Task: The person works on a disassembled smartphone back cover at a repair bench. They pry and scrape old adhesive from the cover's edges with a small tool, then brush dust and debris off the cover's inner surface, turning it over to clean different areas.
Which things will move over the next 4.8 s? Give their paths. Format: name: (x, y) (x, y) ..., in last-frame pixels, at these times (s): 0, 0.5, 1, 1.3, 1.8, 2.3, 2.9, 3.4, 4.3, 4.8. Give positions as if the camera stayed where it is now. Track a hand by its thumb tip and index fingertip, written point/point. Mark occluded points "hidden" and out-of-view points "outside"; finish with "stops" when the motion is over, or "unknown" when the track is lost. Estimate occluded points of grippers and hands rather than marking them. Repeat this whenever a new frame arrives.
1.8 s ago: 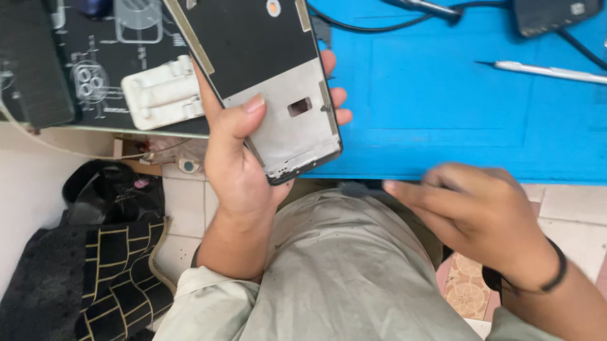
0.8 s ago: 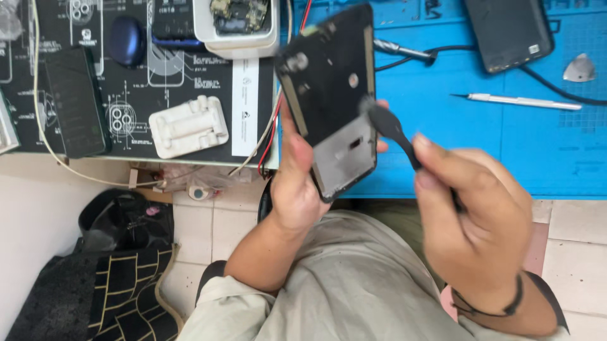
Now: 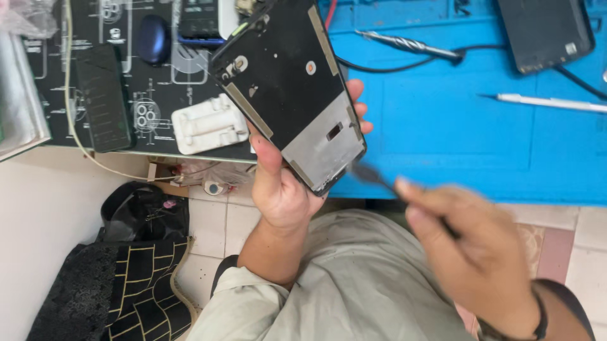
black and silver smartphone frame: (291, 95) (276, 93) (309, 86) (324, 87) (345, 99) (367, 101) (397, 111) (388, 107) (352, 106) (360, 122)
small black cleaning brush: (402, 197) (394, 212) (435, 178) (454, 189) (454, 227) (422, 276) (432, 258) (466, 266) (400, 234) (407, 230)
left hand: (249, 142)/(314, 79) (224, 139)/(304, 79) (250, 112)/(332, 54) (261, 108)/(348, 55) (271, 110)/(379, 65) (299, 117)/(391, 76) (344, 127)/(373, 85) (313, 111)/(416, 93) (293, 136)/(376, 93) (293, 148)/(388, 107)
right hand: (411, 210)/(403, 180) (398, 224)/(383, 200) (427, 200)/(415, 183) (448, 196)/(445, 168) (469, 245)/(460, 219) (392, 231)/(404, 214) (398, 230)/(411, 207) (469, 279)/(456, 235) (423, 263)/(399, 235) (432, 253)/(405, 234)

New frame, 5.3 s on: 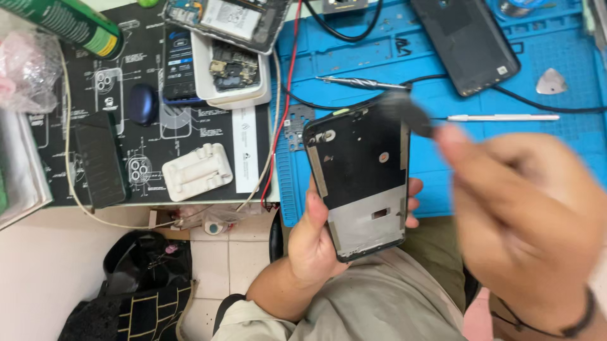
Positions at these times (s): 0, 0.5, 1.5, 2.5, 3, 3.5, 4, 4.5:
black and silver smartphone frame: (362, 180) (361, 180) (381, 184) (348, 162) (306, 132) (313, 128) (328, 131) (348, 121)
small black cleaning brush: (441, 137) (534, 118) (479, 140) (383, 173) hidden hidden hidden hidden
left hand: (304, 191)/(380, 155) (310, 187)/(383, 157) (323, 187)/(370, 142) (288, 170)/(359, 139) (247, 153)/(327, 109) (261, 147)/(330, 105) (281, 148)/(341, 126) (309, 143)/(334, 112)
right hand: (473, 178)/(463, 146) (522, 145)/(513, 101) (501, 200)/(469, 158) (419, 223)/(381, 202) (493, 212)/(483, 177) unknown

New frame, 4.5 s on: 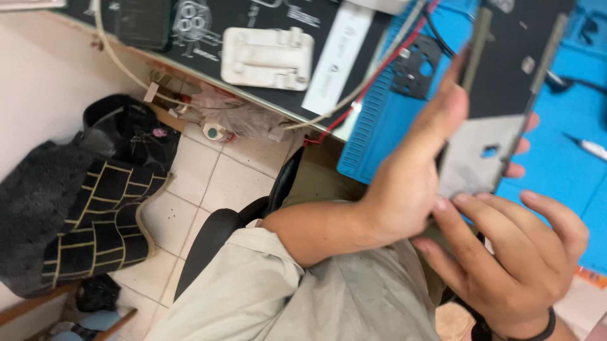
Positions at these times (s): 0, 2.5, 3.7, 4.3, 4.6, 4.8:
black and silver smartphone frame: (498, 90) (506, 121) (487, 167) (447, 166) (448, 165) (453, 161)
left hand: (442, 93)/(473, 71) (456, 139)/(519, 120) (404, 176)/(471, 138) (372, 156)/(458, 144) (374, 142)/(478, 160) (376, 139)/(483, 164)
right hand: (420, 233)/(442, 205) (444, 182)/(508, 105) (389, 236)/(466, 132) (407, 255)/(479, 151) (390, 264)/(442, 172) (387, 265)/(433, 176)

